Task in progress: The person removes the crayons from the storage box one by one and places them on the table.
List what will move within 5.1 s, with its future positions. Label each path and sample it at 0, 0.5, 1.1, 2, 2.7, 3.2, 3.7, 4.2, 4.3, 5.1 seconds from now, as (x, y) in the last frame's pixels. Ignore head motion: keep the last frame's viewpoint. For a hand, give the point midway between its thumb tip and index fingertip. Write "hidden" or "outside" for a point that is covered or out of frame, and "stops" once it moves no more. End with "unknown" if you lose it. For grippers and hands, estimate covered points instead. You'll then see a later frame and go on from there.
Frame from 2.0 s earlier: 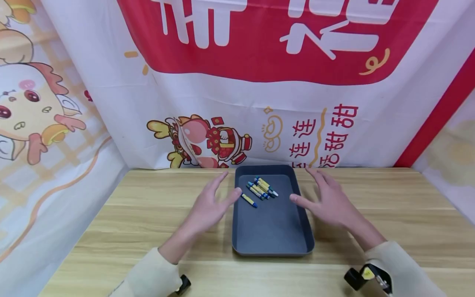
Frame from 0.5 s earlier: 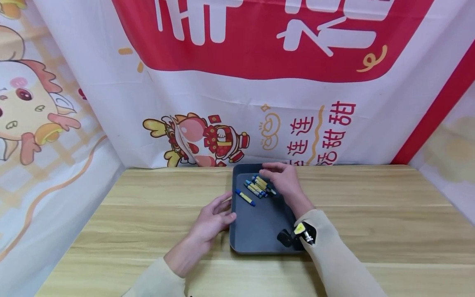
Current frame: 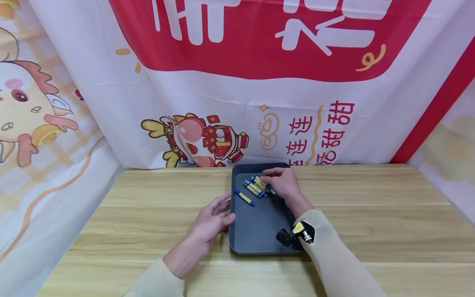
teal crayon with yellow wrapper: (260, 183) (260, 182) (259, 183) (262, 174) (277, 165) (299, 168) (309, 176) (312, 181) stops
right hand: (259, 175) (258, 179) (257, 179) (260, 172) (274, 163) (295, 166) (306, 174) (308, 178) stops

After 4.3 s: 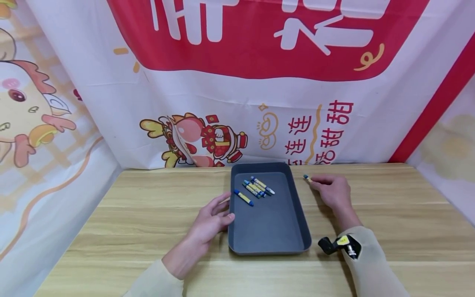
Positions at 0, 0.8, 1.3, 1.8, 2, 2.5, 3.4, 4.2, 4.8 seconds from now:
right hand: (308, 178) (308, 181) (308, 180) (309, 173) (307, 171) (293, 162) (262, 163) (257, 176) (256, 181)

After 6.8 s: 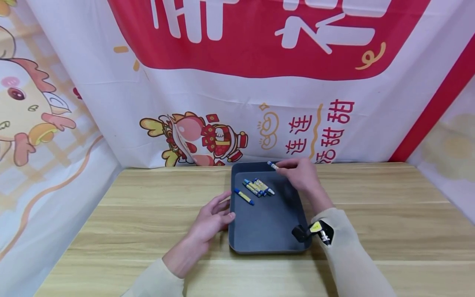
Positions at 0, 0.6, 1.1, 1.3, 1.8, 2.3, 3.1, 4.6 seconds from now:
blue crayon with yellow wrapper: (275, 167) (294, 169) (308, 170) (315, 170) (322, 173) (316, 178) (314, 180) (316, 183)
right hand: (274, 166) (292, 168) (304, 169) (311, 168) (318, 171) (313, 177) (312, 178) (307, 169)

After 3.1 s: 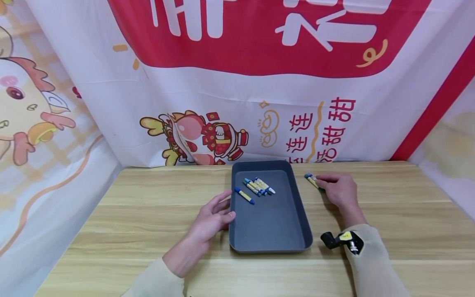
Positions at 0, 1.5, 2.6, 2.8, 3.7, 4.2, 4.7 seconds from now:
right hand: (313, 177) (308, 168) (282, 157) (275, 155) (255, 169) (252, 175) (249, 180)

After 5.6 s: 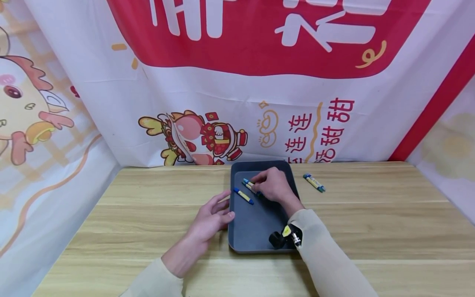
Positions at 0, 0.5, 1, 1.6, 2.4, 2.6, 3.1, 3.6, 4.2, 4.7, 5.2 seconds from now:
light blue crayon with yellow wrapper: (251, 184) (251, 182) (253, 177) (266, 170) (287, 171) (294, 169) (310, 168) (321, 171) (320, 176) stops
right hand: (248, 183) (248, 181) (250, 175) (264, 170) (285, 169) (292, 168) (308, 166) (318, 169) (318, 175) stops

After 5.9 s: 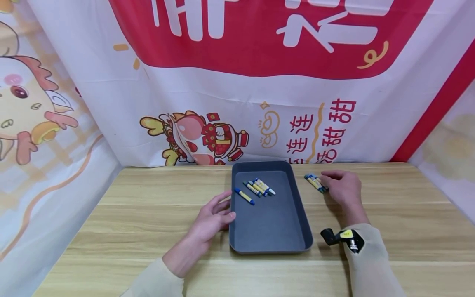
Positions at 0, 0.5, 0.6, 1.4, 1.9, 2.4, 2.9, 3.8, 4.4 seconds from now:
right hand: (318, 172) (309, 168) (306, 166) (276, 155) (264, 163) (260, 171) (260, 177) (256, 182) (256, 180)

